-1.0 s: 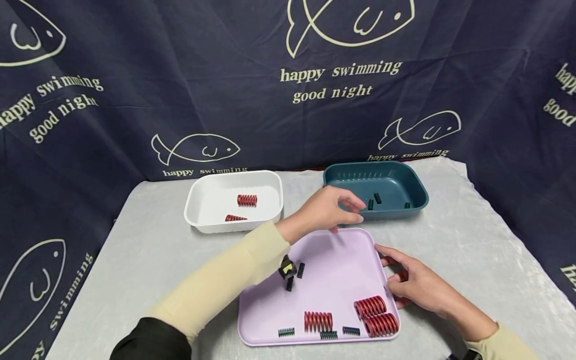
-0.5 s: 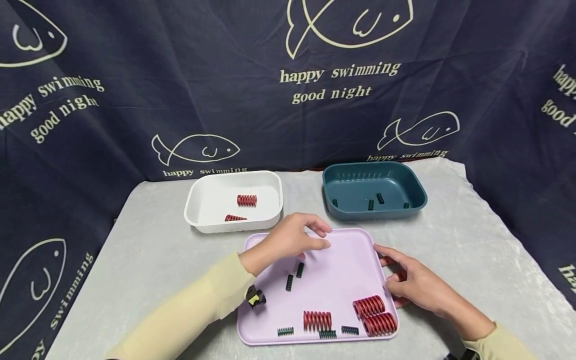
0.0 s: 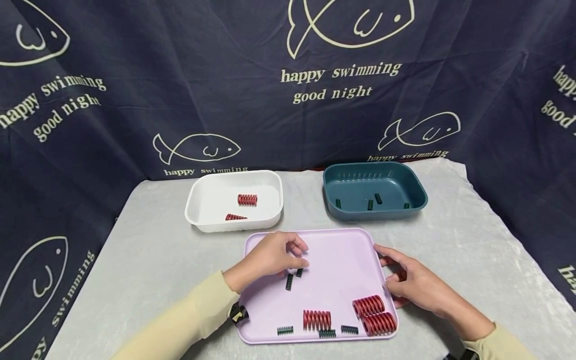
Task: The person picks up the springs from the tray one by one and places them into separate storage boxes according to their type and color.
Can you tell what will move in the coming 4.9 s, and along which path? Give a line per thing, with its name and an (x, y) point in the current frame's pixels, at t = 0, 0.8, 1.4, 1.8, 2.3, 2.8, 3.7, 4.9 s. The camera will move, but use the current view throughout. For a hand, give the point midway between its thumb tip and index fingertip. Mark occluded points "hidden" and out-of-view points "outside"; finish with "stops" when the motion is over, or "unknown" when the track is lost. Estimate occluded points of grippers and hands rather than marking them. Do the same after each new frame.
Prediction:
small dark green spring: (299, 272) (299, 266) (310, 249) (322, 221) (342, 197) (351, 186) hidden (395, 206)
left hand: (312, 260) (308, 271) (317, 254) (331, 226) (350, 201) (359, 189) (363, 188) (368, 199)

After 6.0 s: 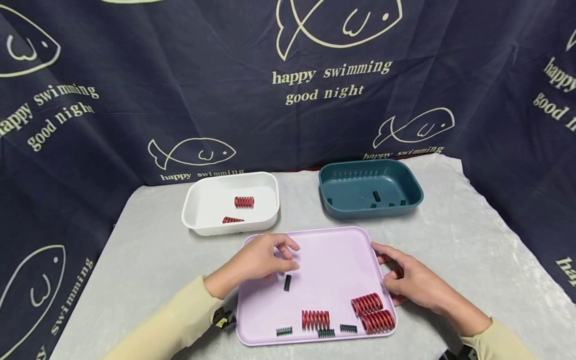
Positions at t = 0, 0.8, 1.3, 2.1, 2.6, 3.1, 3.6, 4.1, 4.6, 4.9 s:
small dark green spring: (287, 283) (287, 281) (296, 251) (330, 211) (351, 196) (363, 185) hidden hidden hidden (366, 208)
left hand: (303, 261) (294, 285) (302, 257) (337, 215) (358, 199) (370, 187) (365, 192) (364, 193) (377, 193) (365, 203)

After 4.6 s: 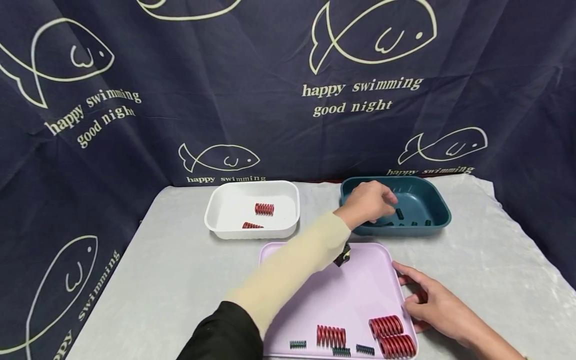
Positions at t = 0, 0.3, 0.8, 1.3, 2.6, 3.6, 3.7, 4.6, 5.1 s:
left hand: (402, 209) (389, 219) (345, 244) (299, 264) (266, 284) stops
right hand: (405, 288) (404, 288) (405, 288) (404, 289) (404, 288) (400, 266) (393, 264) (350, 293) (337, 312)

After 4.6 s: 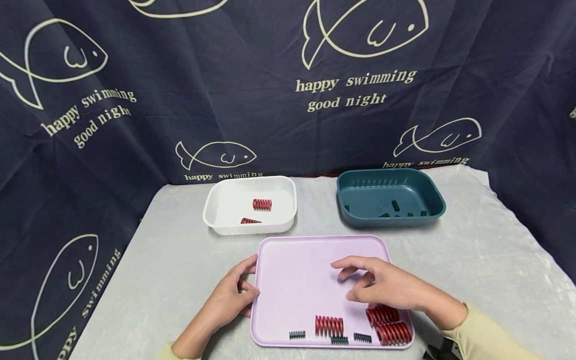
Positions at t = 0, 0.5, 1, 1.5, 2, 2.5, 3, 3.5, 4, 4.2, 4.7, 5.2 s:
large red spring: (329, 326) (329, 326) (329, 326) (328, 326) (324, 292) (305, 237) (287, 211) (257, 202) (251, 210) (251, 211) (255, 213) (258, 216)
right hand: (347, 283) (334, 301) (326, 316) (327, 330) (325, 295) (309, 238) (289, 210) (258, 200) (253, 208) (253, 209) (257, 210) (260, 208)

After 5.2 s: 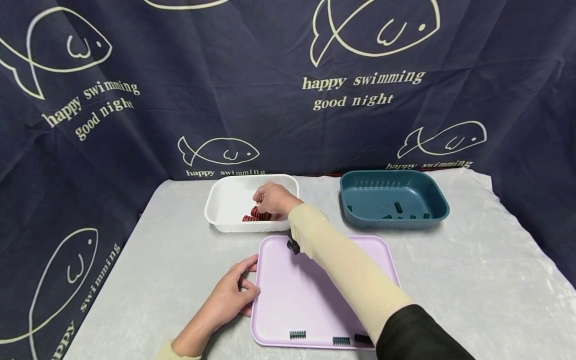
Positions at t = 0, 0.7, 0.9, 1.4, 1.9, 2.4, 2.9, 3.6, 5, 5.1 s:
large red spring: (384, 318) (384, 318) (384, 318) (384, 318) (384, 318) (384, 318) (384, 316) (362, 262) (271, 191) (267, 192)
right hand: (262, 206) (265, 208) (273, 220) (320, 251) (352, 289) (383, 306) (386, 320) (362, 260) (272, 187) (267, 189)

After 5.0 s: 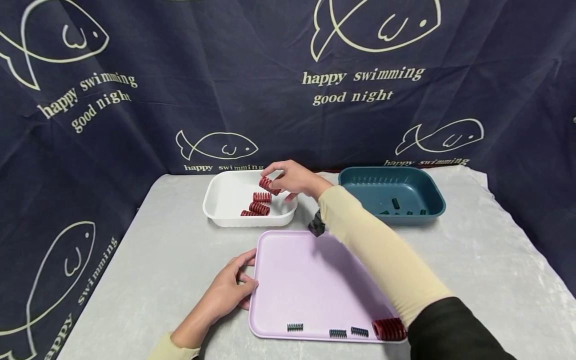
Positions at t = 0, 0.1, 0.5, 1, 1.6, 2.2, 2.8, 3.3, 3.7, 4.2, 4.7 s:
large red spring: (270, 186) (265, 187) (253, 198) (252, 200) (245, 209) stops
right hand: (271, 182) (265, 184) (255, 193) (254, 196) (266, 185) (293, 190) (321, 219) (349, 242) (374, 273) (391, 305) (391, 328)

